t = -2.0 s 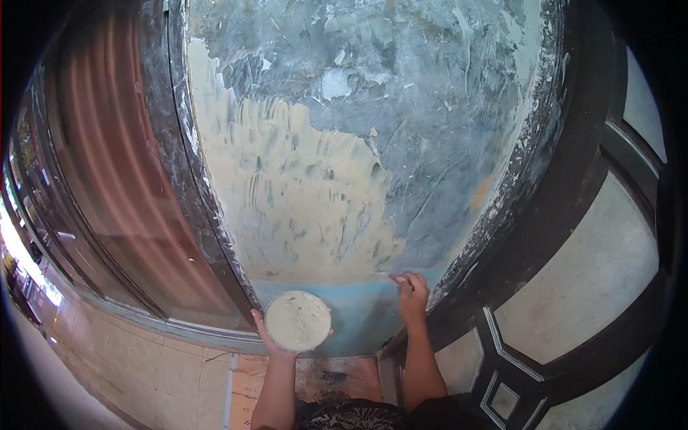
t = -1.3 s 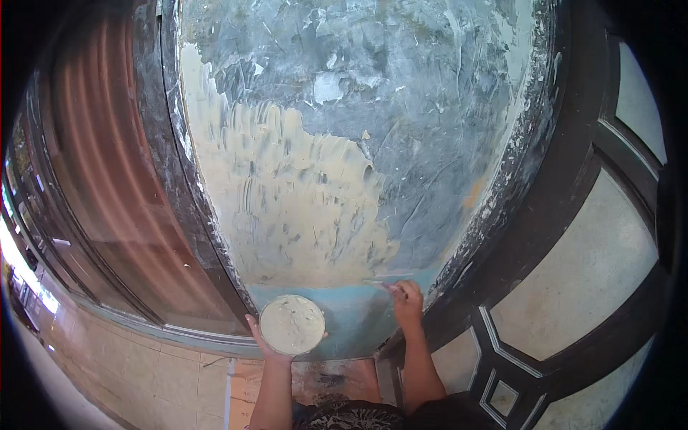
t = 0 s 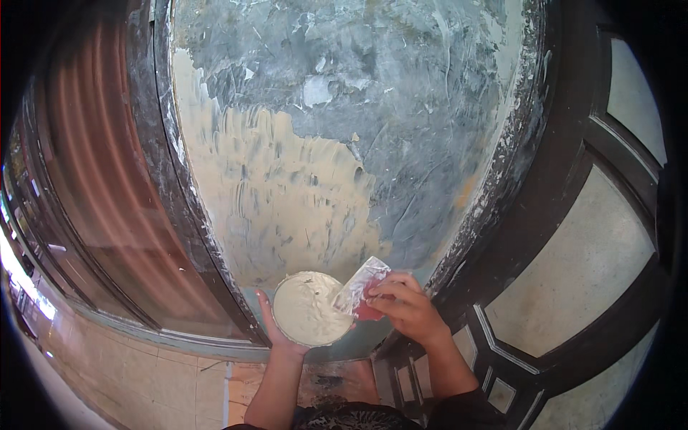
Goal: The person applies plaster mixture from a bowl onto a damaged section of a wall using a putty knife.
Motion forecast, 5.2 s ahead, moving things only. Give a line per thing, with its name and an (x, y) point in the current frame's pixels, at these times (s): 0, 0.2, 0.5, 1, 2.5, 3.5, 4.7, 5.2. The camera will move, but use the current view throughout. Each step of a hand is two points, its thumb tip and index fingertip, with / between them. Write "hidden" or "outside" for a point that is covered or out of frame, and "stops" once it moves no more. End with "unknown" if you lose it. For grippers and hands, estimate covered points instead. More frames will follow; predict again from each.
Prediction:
round bowl of cream plaster: (313, 309) (312, 308) (321, 313) (326, 316) (301, 325) (301, 323) (308, 314) (317, 316)
red plastic putty knife: (363, 289) (365, 290) (363, 288) (360, 288) (391, 280) (386, 284) (380, 272) (368, 266)
left hand: (254, 292)/(305, 273) (254, 291)/(304, 272) (259, 292)/(314, 276) (266, 292)/(322, 279) (245, 311)/(292, 294) (245, 307)/(292, 292) (240, 303)/(304, 271) (234, 305)/(297, 274)
right hand: (385, 305)/(373, 298) (384, 314)/(369, 305) (380, 314)/(365, 302) (376, 314)/(362, 303) (400, 278)/(402, 274) (396, 283)/(397, 279) (396, 307)/(386, 299) (380, 308)/(370, 303)

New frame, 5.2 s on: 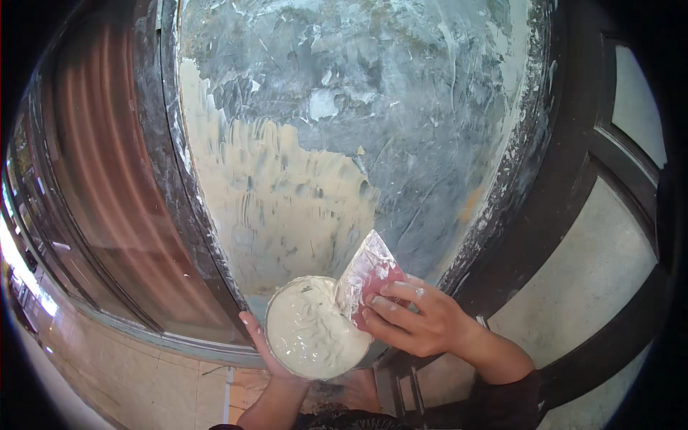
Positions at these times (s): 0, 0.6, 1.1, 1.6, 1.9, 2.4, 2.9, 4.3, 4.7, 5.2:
round bowl of cream plaster: (318, 327) (321, 326) (321, 328) (296, 328) stops
red plastic putty knife: (370, 279) (366, 289) (385, 276) (408, 279) (409, 276) (411, 277) (410, 277) (402, 276) (395, 279) (393, 280)
left hand: (237, 314)/(300, 285) (242, 313)/(305, 284) (248, 313)/(322, 288) (229, 317)/(295, 287) (231, 318)/(291, 289) stops
right hand: (380, 320)/(370, 315) (381, 323)/(372, 316) (410, 286)/(404, 275) (418, 275)/(418, 273) (416, 276)/(416, 271) (420, 276)/(421, 272) (418, 274)/(420, 271) (415, 275)/(416, 273) (410, 278)/(411, 275) (408, 280)/(409, 277)

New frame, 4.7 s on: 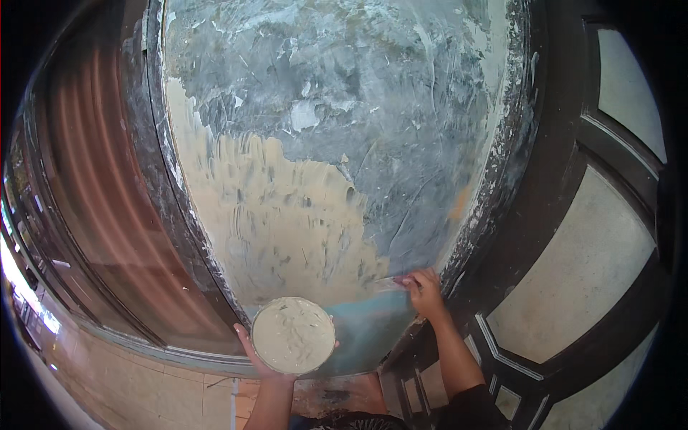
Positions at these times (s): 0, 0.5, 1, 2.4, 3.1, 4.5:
round bowl of cream plaster: (292, 335) (293, 337) (291, 337) (343, 341) (309, 316) (289, 334)
red plastic putty knife: (391, 283) (389, 284) (395, 284) (395, 311) (381, 279) (400, 240)
left hand: (233, 327)/(289, 298) (233, 327)/(287, 300) (231, 329)/(288, 300) (280, 317)/(336, 302) (236, 287)/(304, 274) (222, 304)/(279, 290)
right hand: (406, 280)/(407, 278) (404, 282)/(405, 279) (407, 282)/(407, 279) (389, 295)/(380, 295) (395, 318)/(377, 308) (414, 236)/(414, 228)

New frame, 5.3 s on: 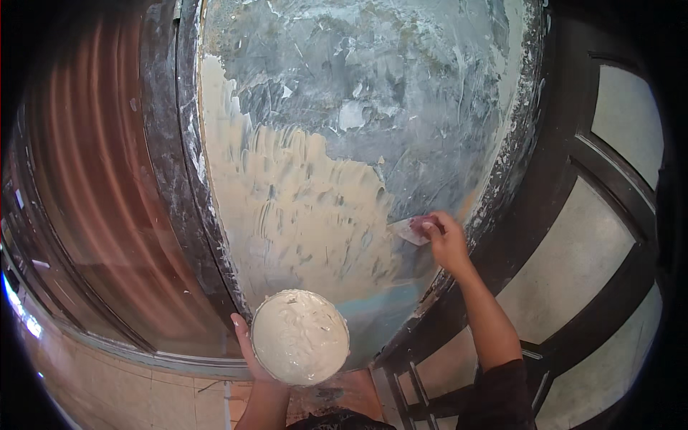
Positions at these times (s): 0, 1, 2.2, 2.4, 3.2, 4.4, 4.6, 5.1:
round bowl of cream plaster: (300, 336) (294, 339) (287, 335) (284, 336) (285, 333) (311, 336) (314, 339) (304, 337)
red plastic putty knife: (415, 229) (419, 220) (409, 244) (420, 224) (405, 242) (375, 294) (390, 279) (360, 288)
left hand: (230, 317)/(281, 296) (223, 321)/(275, 296) (220, 315)/(278, 291) (216, 317)/(271, 292) (215, 315)/(271, 287) (237, 311)/(290, 288) (239, 314)/(294, 291) (224, 309)/(285, 289)
right hand: (425, 225)/(424, 219) (428, 218)/(428, 212) (422, 238)/(422, 231) (428, 224)/(428, 218) (417, 236)/(417, 229) (376, 268)/(370, 265) (386, 261)/(384, 260) (379, 330)/(357, 325)

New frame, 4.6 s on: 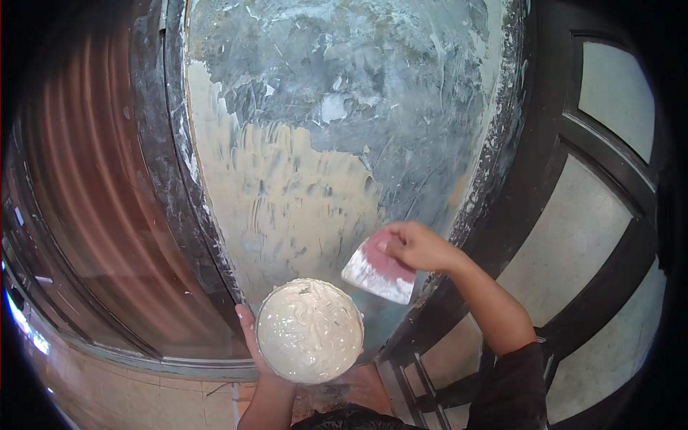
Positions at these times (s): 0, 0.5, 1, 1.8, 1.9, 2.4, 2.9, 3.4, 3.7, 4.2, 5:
round bowl of cream plaster: (310, 330) (299, 328) (301, 330) (303, 328) (305, 329) (301, 330) (295, 334) (287, 332) (281, 330) stops
red plastic putty knife: (382, 267) (349, 275) (341, 274) (350, 284) (348, 286) (341, 288) (390, 218) (409, 207) (408, 199) (404, 199) (406, 192)
left hand: (235, 309)/(288, 284) (220, 305)/(278, 281) (223, 306)/(280, 284) (228, 304)/(284, 283) (230, 303)/(287, 283) (227, 305)/(283, 285) (224, 312)/(278, 290) (221, 310)/(274, 288) (216, 311)/(271, 288) (213, 311)/(262, 287) unknown
right hand: (377, 249)/(375, 249) (371, 316)/(348, 311) (364, 314)/(343, 311) (369, 319)/(349, 320) (367, 320)/(347, 322) (362, 321)/(344, 319) (412, 224)/(408, 213) (419, 197)/(422, 187) (417, 189)/(419, 179) stops

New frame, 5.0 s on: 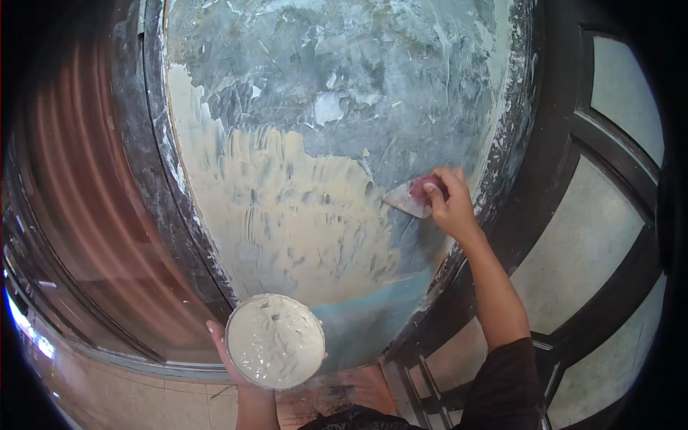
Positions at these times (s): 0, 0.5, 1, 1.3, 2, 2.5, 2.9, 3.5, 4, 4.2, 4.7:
round bowl of cream plaster: (276, 343) (276, 344) (287, 345) (288, 349) (295, 353) (291, 355) (291, 355) (290, 354) (287, 357) (283, 357) (280, 359)
red plastic putty knife: (414, 196) (413, 194) (414, 196) (409, 201) (406, 218) (402, 213) (402, 211) (409, 193) (408, 226) (416, 208) (413, 214)
right hand: (426, 187)/(428, 178) (425, 187)/(428, 178) (425, 189)/(427, 181) (420, 195)/(420, 187) (419, 206)/(419, 198) (415, 204)/(415, 196) (412, 202)/(412, 194) (418, 185)/(420, 177) (418, 217)/(420, 210) (427, 198)/(429, 191) (423, 202)/(425, 193)

